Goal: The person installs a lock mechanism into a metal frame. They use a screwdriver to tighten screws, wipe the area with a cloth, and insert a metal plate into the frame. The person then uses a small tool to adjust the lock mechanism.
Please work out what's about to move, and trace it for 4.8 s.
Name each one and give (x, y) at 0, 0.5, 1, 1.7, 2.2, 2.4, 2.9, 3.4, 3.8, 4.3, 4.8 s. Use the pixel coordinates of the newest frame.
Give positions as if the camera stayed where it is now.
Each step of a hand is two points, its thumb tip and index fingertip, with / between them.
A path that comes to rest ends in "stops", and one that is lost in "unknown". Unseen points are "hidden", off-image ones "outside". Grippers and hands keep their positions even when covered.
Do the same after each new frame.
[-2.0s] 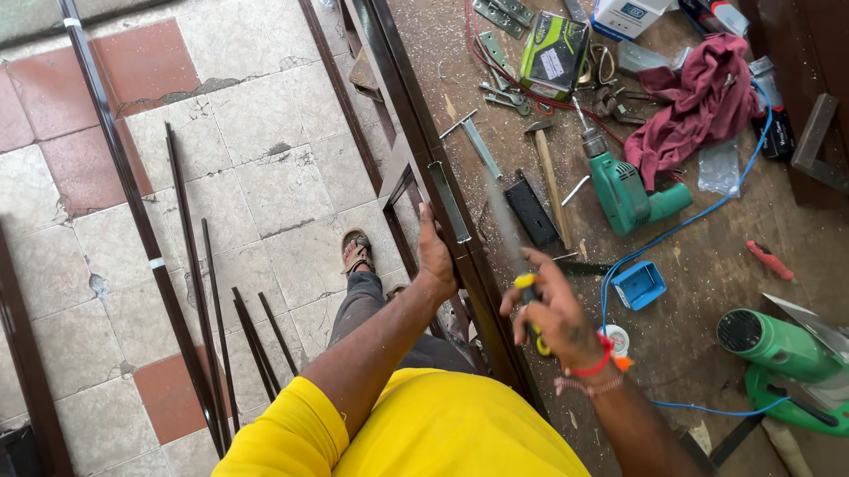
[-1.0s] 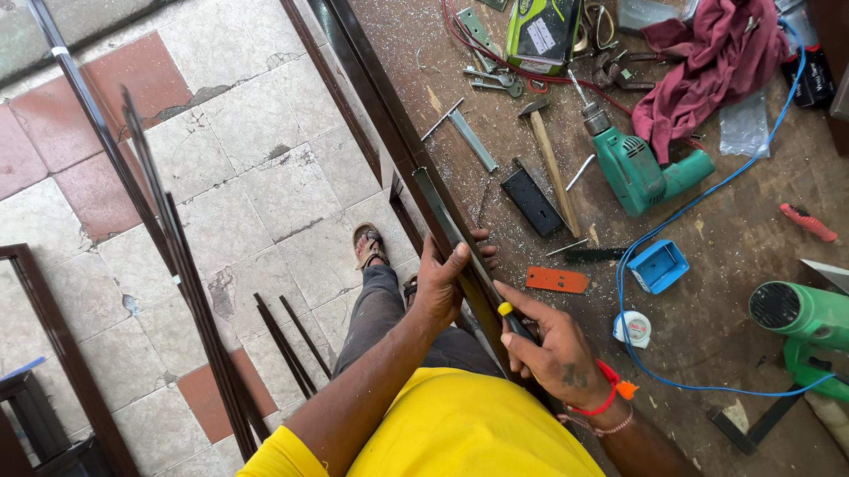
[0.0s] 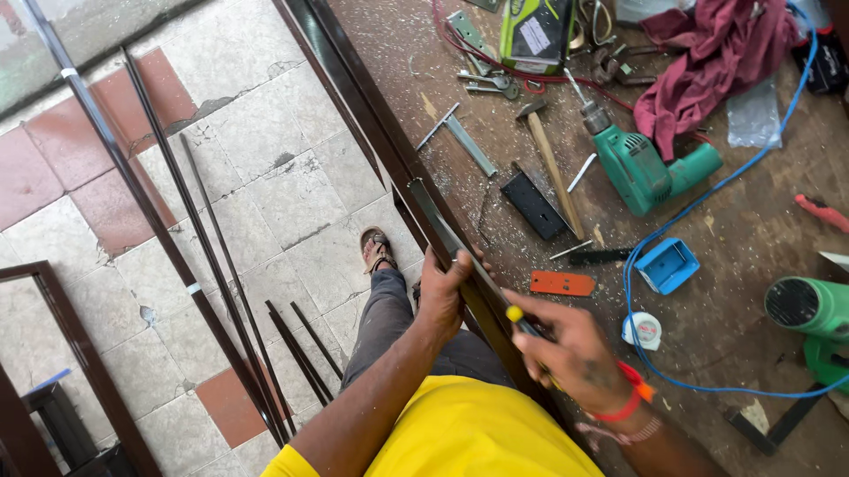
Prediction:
metal file with yellow and black handle: (503, 299) (483, 299) (503, 309) (479, 272) (485, 280) (474, 268) (493, 287) (467, 269) (469, 267) (479, 286) (492, 287)
left hand: (463, 254)/(460, 245) (453, 252)/(461, 252) (455, 252)/(460, 247) (443, 244)/(445, 231) (437, 209)/(441, 212) (431, 206)/(438, 213) (443, 220)/(439, 213) (427, 209)/(430, 208) (431, 214)/(434, 211) (437, 226)/(432, 214) (442, 230)/(428, 210)
right hand: (517, 334)/(501, 293) (495, 338)/(485, 290) (505, 338)/(488, 294) (491, 313)/(483, 269) (491, 314)/(482, 276) (490, 312)/(481, 273) (500, 321)/(488, 281) (479, 312)/(472, 269) (483, 311)/(474, 269) (488, 325)/(478, 282) (510, 330)/(493, 289)

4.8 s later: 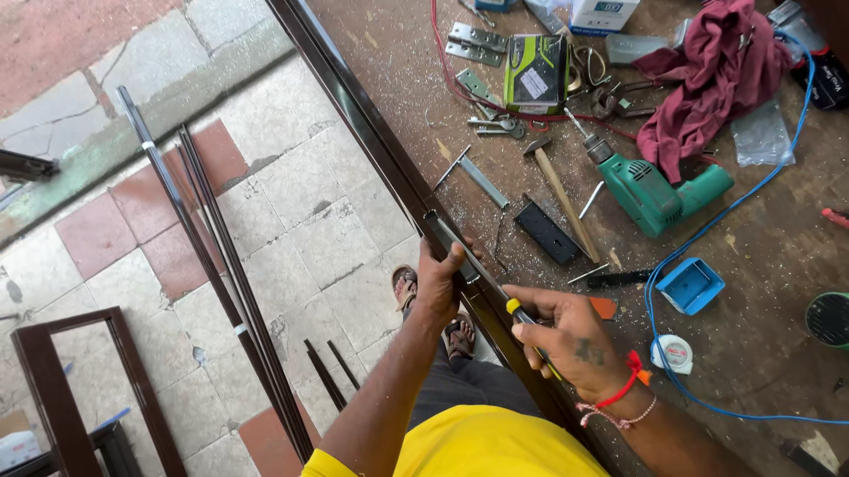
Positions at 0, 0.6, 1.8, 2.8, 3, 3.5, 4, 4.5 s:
metal file with yellow and black handle: (503, 293) (507, 302) (504, 309) (551, 270) (548, 250) (617, 229) stops
left hand: (456, 246)/(445, 232) (459, 250)/(443, 231) (466, 257)/(443, 227) (431, 239)/(446, 232) (427, 242)/(453, 239) (421, 267)/(419, 254) (436, 290)/(430, 274) (441, 285)/(435, 268)
right hand: (522, 330)/(505, 295) (523, 339)/(509, 303) (515, 346)/(503, 308) (545, 287)/(549, 250) (554, 284)/(552, 252) (550, 260)/(571, 226) (620, 196)/(636, 164) (743, 128)/(732, 109)

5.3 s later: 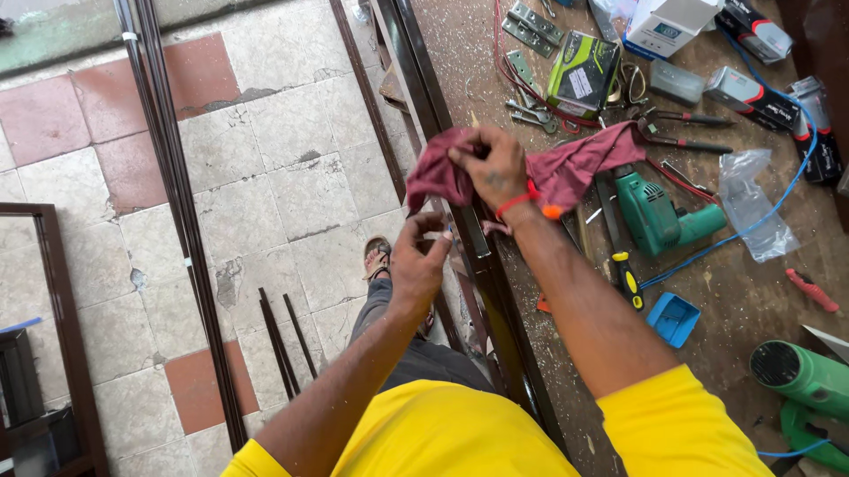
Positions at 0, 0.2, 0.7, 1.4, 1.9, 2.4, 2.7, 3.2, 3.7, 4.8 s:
dark pink cloth: (531, 166) (520, 180) (556, 161) (540, 184) (553, 153) (511, 158) (503, 166) (460, 172) (696, 166) (712, 106)
black lock body with metal faceplate: (553, 230) (553, 230) (553, 230) (553, 230) (553, 230) (553, 230) (553, 230) (553, 230) (553, 230) (498, 192)
left hand: (447, 236)/(439, 221) (442, 231)/(435, 214) (496, 177)/(535, 153) (493, 181)/(502, 166) (551, 193)/(542, 150) (459, 150)/(494, 136) (489, 137)/(502, 130) (430, 134)/(436, 111) (439, 150)/(440, 110) (463, 222)/(452, 205)
right hand: (453, 155)/(461, 149) (471, 212)/(480, 215) (522, 183)/(530, 182) (566, 185)/(562, 165) (565, 140)/(560, 118) (408, 198)/(409, 152) (515, 168)/(518, 133) (465, 189)/(454, 164) (761, 142)/(788, 94) (487, 209)/(514, 180)

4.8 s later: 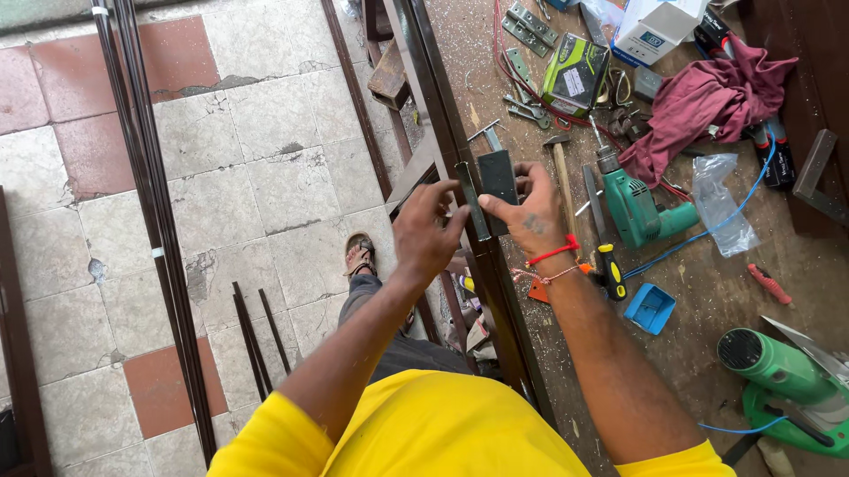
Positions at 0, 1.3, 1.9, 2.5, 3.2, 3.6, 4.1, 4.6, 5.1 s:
metal file with yellow and black handle: (601, 233) (601, 233) (601, 233) (601, 233) (601, 233) (601, 233) (601, 233) (599, 240) (506, 280)
black lock body with metal faceplate: (496, 183) (468, 179) (471, 184) (473, 186) (472, 183) (471, 184) (478, 181) (533, 198) (533, 198)
left hand: (464, 210)/(452, 193) (394, 237)/(391, 235) (394, 243)/(391, 242) (473, 147)/(464, 149) (477, 150)/(464, 153) (470, 148)/(464, 151) (468, 136)/(464, 139) (482, 240)/(436, 186) (435, 191)/(471, 201)
right hand: (486, 199)/(511, 172) (475, 207)/(478, 152) (489, 218)/(515, 169) (473, 226)/(487, 182) (475, 225)/(485, 185) (476, 227)/(487, 188) (496, 216)/(506, 182) (582, 247)/(606, 231) (511, 297)/(506, 258)

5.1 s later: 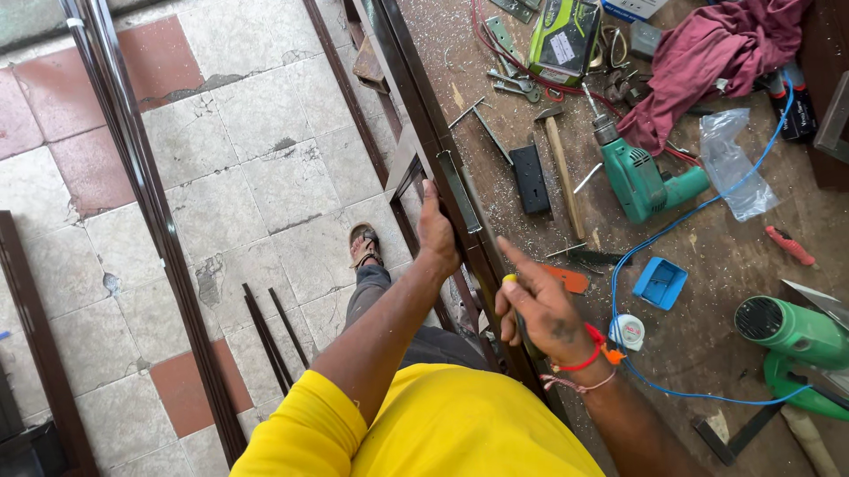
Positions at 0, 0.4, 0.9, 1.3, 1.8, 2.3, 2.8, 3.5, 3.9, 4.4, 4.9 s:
metal file with yellow and black handle: (504, 269) (497, 269) (490, 254) (475, 232) (498, 266) (478, 244) (496, 270) (471, 210) (488, 221) (481, 210) (499, 226)
left hand: (426, 180)/(465, 187) (424, 186)/(457, 187) (423, 188)/(457, 192) (421, 186)/(457, 190) (423, 190)/(459, 195) (422, 187)/(459, 191) (423, 186)/(459, 191) (421, 187)/(456, 196) (421, 186)/(454, 193) (450, 181)/(460, 193) (427, 182)/(464, 196)
right hand: (511, 287)/(504, 245) (501, 289)/(489, 253) (484, 274)/(472, 228) (478, 260)/(471, 215) (486, 281)/(473, 237) (483, 274)/(478, 228) (498, 297)/(487, 253) (475, 244)/(467, 197) (477, 241)/(463, 200) (487, 228)/(476, 198) (495, 233)/(480, 208)

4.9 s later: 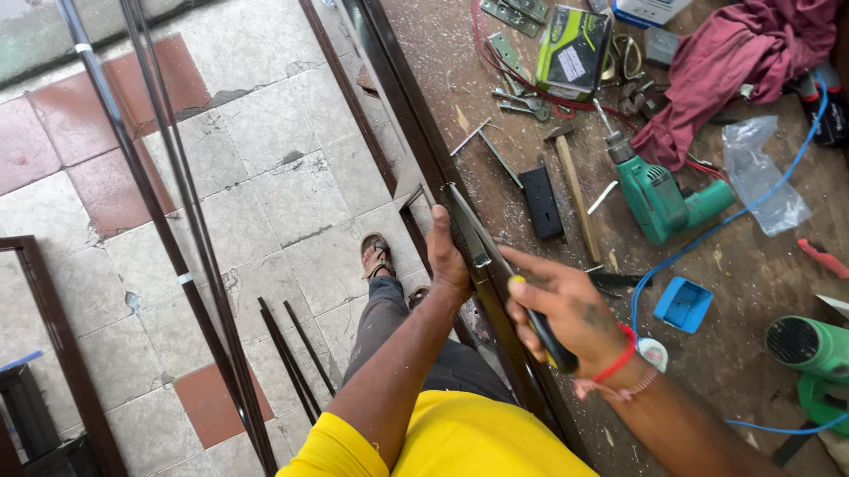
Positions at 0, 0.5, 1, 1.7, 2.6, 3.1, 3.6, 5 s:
metal file with yellow and black handle: (507, 268) (485, 246) (512, 282) (500, 277) (512, 300) (514, 301) (510, 287) (602, 307)
right hand: (503, 274)/(487, 243) (494, 265)/(485, 235) (517, 296)/(504, 264) (518, 302)/(505, 274) (526, 320)/(513, 289) (524, 321)/(508, 293) (512, 293)/(496, 273) (588, 340)/(591, 298)

